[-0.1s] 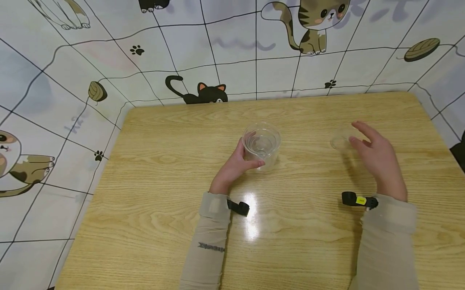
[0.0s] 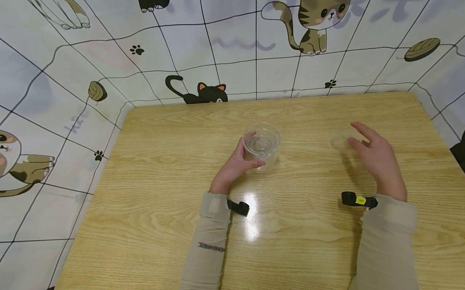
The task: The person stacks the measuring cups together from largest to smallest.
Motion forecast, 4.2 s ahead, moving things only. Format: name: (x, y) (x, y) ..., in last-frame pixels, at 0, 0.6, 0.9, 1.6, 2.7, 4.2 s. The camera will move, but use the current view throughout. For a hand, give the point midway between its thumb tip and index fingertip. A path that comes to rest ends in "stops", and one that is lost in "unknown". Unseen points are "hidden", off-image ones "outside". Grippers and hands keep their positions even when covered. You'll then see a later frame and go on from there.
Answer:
right hand: (355, 128) (353, 130) (352, 131) (344, 134) stops

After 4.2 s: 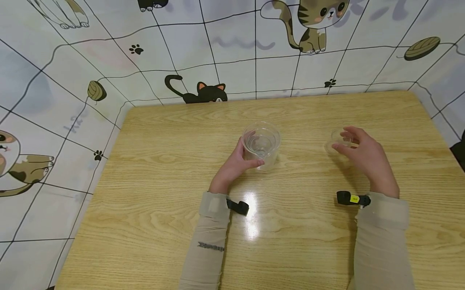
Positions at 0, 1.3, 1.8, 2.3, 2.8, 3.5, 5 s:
small clear plastic measuring cup: (337, 142) (334, 140) (332, 141) (333, 139) (332, 139) (332, 138) (325, 134)
right hand: (344, 134) (342, 130) (343, 129) (344, 126) (343, 125) (341, 124) (329, 122)

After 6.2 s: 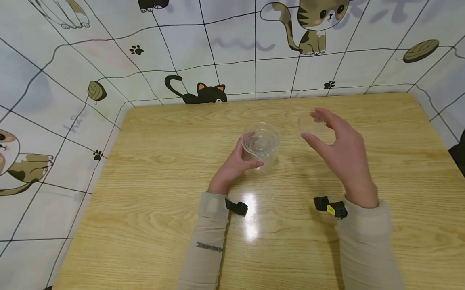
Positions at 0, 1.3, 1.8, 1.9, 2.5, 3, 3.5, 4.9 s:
small clear plastic measuring cup: (310, 130) (279, 128) (272, 128) (271, 128) (267, 131) (264, 133) (263, 132) (261, 135)
right hand: (311, 122) (280, 123) (276, 118) (276, 118) (272, 120) (266, 124) (265, 124) (262, 128)

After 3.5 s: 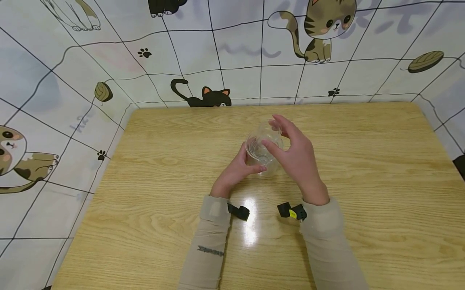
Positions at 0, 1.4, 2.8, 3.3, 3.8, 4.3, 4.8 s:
right hand: (271, 129) (267, 132) (265, 136) (265, 137) stops

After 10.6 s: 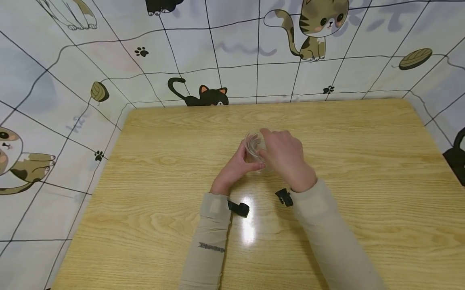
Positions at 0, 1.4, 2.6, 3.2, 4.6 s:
right hand: (262, 143) (262, 143) (266, 136) (274, 130) unknown

